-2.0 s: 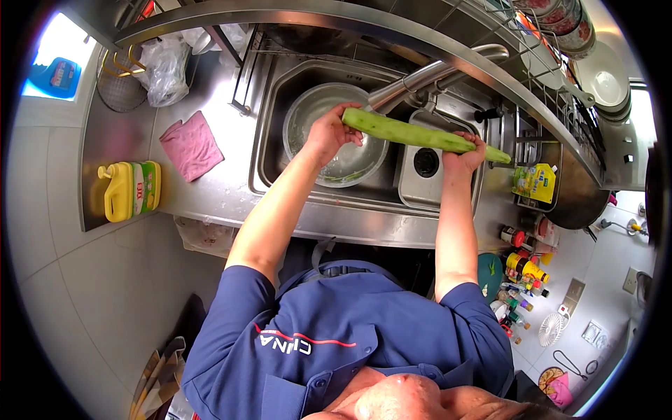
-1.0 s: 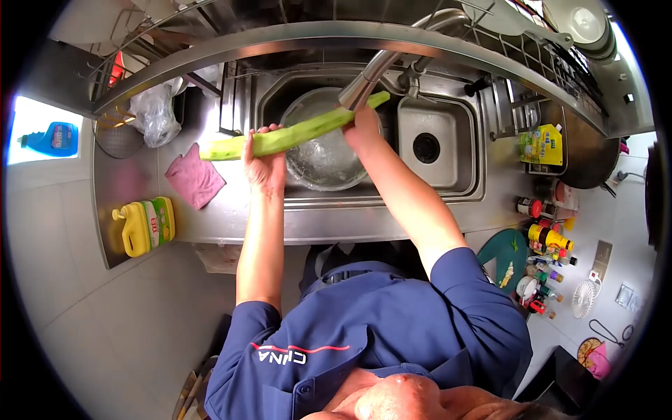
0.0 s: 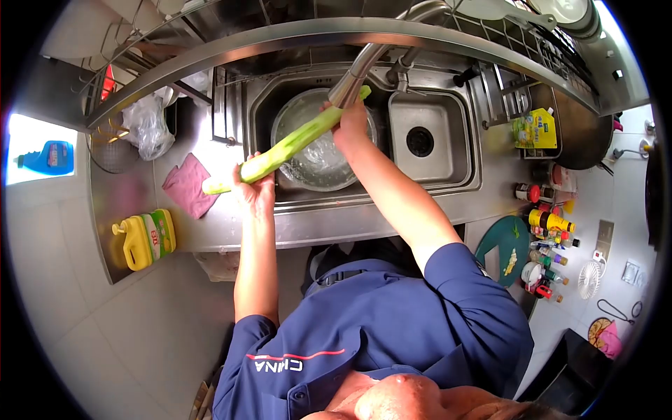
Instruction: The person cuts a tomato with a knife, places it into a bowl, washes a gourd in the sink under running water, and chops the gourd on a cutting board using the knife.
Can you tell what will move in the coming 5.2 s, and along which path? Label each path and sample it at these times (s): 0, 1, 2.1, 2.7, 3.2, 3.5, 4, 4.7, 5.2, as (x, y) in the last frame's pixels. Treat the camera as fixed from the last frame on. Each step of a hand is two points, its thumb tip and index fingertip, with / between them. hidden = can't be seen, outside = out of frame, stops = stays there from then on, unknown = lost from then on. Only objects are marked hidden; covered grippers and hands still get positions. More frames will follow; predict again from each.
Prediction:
long peeled green gourd: (288, 147) (332, 146) (387, 122) (320, 121) (242, 149) (258, 140) (328, 121) (301, 123) (247, 133)
left hand: (234, 162)/(242, 160) (322, 158)/(309, 142) (316, 102)/(320, 99) (313, 111)/(312, 110) (270, 128)/(262, 127) (300, 126)/(292, 122) (334, 114)/(336, 109) (307, 111)/(304, 109) (224, 129)/(218, 123)
right hand: (355, 88)/(344, 89) (416, 106)/(410, 117) (479, 121)/(475, 129) (392, 96)/(387, 100) (320, 120)/(328, 104) (317, 140)/(318, 124) (366, 143)/(361, 127) (362, 141)/(355, 124) (330, 116)/(326, 116)

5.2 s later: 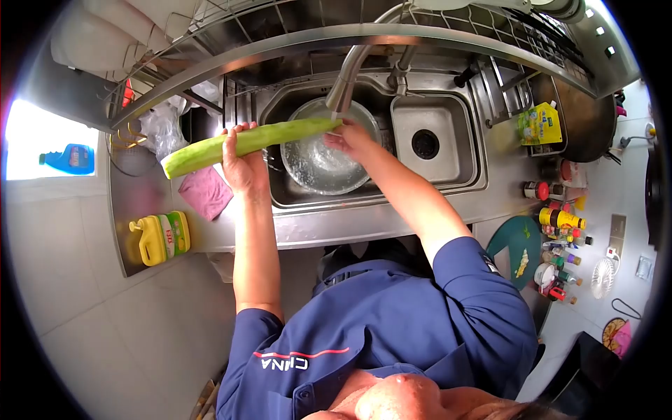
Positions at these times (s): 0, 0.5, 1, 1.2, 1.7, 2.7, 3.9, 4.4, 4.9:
long peeled green gourd: (254, 139) (364, 123) (414, 112) (401, 112) (287, 134) (285, 146) (341, 148) (459, 186) (500, 225)
steel cleaver with black handle: (502, 264) (502, 264) (502, 264) (502, 264) (502, 264) (502, 264) (502, 264) (501, 271) (511, 298)
left hand: (231, 133)/(226, 129) (305, 119)/(326, 115) (346, 116)/(351, 112) (324, 113)/(344, 111) (272, 129)/(269, 125) (277, 134)/(266, 125) (323, 129)/(324, 124) (454, 173)/(455, 163) (505, 208)/(501, 207)
right hand: (333, 122)/(330, 122) (399, 105)/(393, 111) (445, 99)/(441, 104) (429, 97)/(424, 101) (374, 104)/(365, 109) (428, 152)/(425, 146) (497, 297)/(509, 290) (498, 299)/(508, 288) (491, 325)/(500, 317)

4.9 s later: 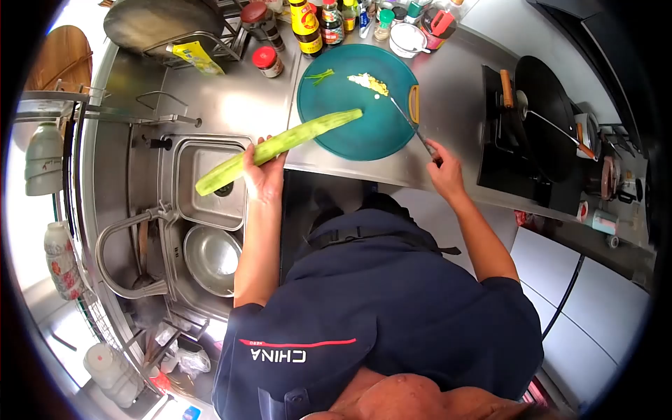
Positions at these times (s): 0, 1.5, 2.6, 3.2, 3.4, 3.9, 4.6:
long peeled green gourd: (278, 144) (293, 156) (294, 166) (304, 161) (306, 160) (308, 158) (310, 155)
steel cleaver with black handle: (405, 119) (349, 127) (347, 117) (355, 133) stops
left hand: (250, 145)/(258, 141) (266, 161)/(271, 158) (273, 168)/(281, 165) (289, 160)/(298, 158) (290, 158)/(298, 156) unknown
right hand: (431, 163)/(428, 142) (371, 163)/(368, 146) (377, 148)/(371, 134) (383, 170)/(378, 154) (382, 172)/(378, 156) (382, 173)/(378, 156) (386, 169)/(382, 153)

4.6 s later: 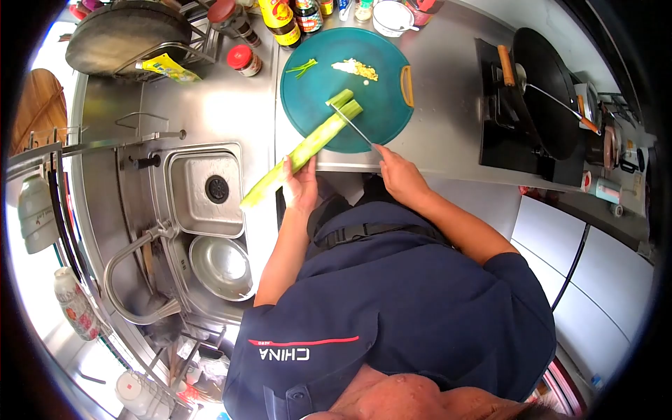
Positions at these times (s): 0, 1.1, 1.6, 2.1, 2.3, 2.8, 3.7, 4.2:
long peeled green gourd: (302, 153) (300, 158) (302, 169) (318, 166) (322, 164) (331, 154) stops
steel cleaver with black handle: (350, 123) (350, 116) (321, 112) (319, 128) (319, 128) (339, 109) (371, 134) (371, 132)
left hand: (283, 156)/(293, 152) (287, 157)/(294, 152) (306, 164)/(299, 149) (285, 190)/(285, 161) (258, 199)/(273, 174) (317, 190)/(305, 169) (316, 184)/(308, 172) (315, 185)/(307, 170)
right hand: (384, 162)/(378, 145) (389, 153)/(381, 134) (356, 165)/(360, 111) (364, 156)/(352, 115) (364, 147)/(348, 114) (378, 139)/(371, 109) (401, 165)/(398, 156) (402, 162)/(399, 153)

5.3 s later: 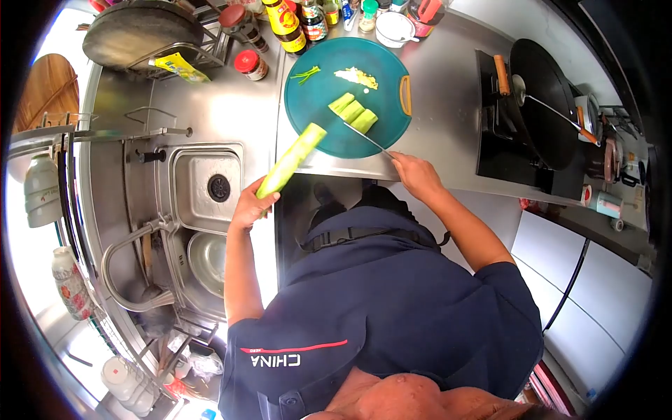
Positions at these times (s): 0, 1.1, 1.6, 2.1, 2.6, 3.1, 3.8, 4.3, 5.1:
long peeled green gourd: (292, 160) (308, 113) (307, 112) (305, 115) (287, 136) (365, 162) (363, 148) (362, 148) (359, 152)
steel cleaver with black handle: (364, 138) (348, 122) (334, 108) (334, 111) (333, 108) (399, 108) (390, 151) (387, 153) (381, 150)
left hand: (281, 195)/(274, 178) (295, 142)/(286, 124) (293, 142)/(284, 120) (293, 141)/(286, 120) (282, 159)/(273, 137) (355, 185)/(346, 160) (360, 170)/(344, 155) stops
right hand: (396, 161)/(394, 156) (377, 154)/(376, 148) (359, 137)/(360, 132) (357, 139)/(360, 138) (359, 143)/(359, 135) (417, 151)/(416, 140) (421, 182)/(416, 170) (418, 183)/(414, 171) (412, 173)/(408, 164)

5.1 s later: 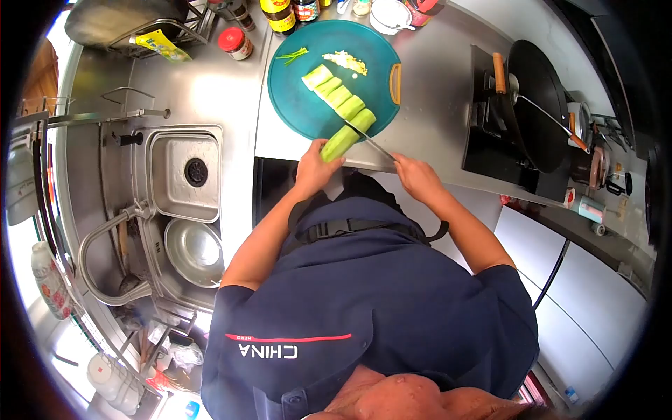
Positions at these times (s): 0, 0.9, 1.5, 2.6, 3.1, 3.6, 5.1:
long peeled green gourd: (343, 140) (303, 122) (300, 125) (300, 127) (275, 114) (282, 101) (258, 107)
steel cleaver with black handle: (366, 139) (346, 125) (324, 129) (316, 124) (319, 118) (307, 107) (302, 101)
left hand: (342, 159)/(325, 144) (302, 137)/(294, 130) (297, 141)/(291, 131) (298, 144)/(291, 133) (275, 123)/(274, 115) (280, 114)/(271, 102) (258, 110)/(256, 104)
right hand: (398, 164)/(394, 155) (376, 158)/(373, 147) (354, 157)/(351, 145) (349, 152)/(347, 144) (348, 145)/(346, 138) (337, 138)/(335, 129) (331, 138)/(329, 128)

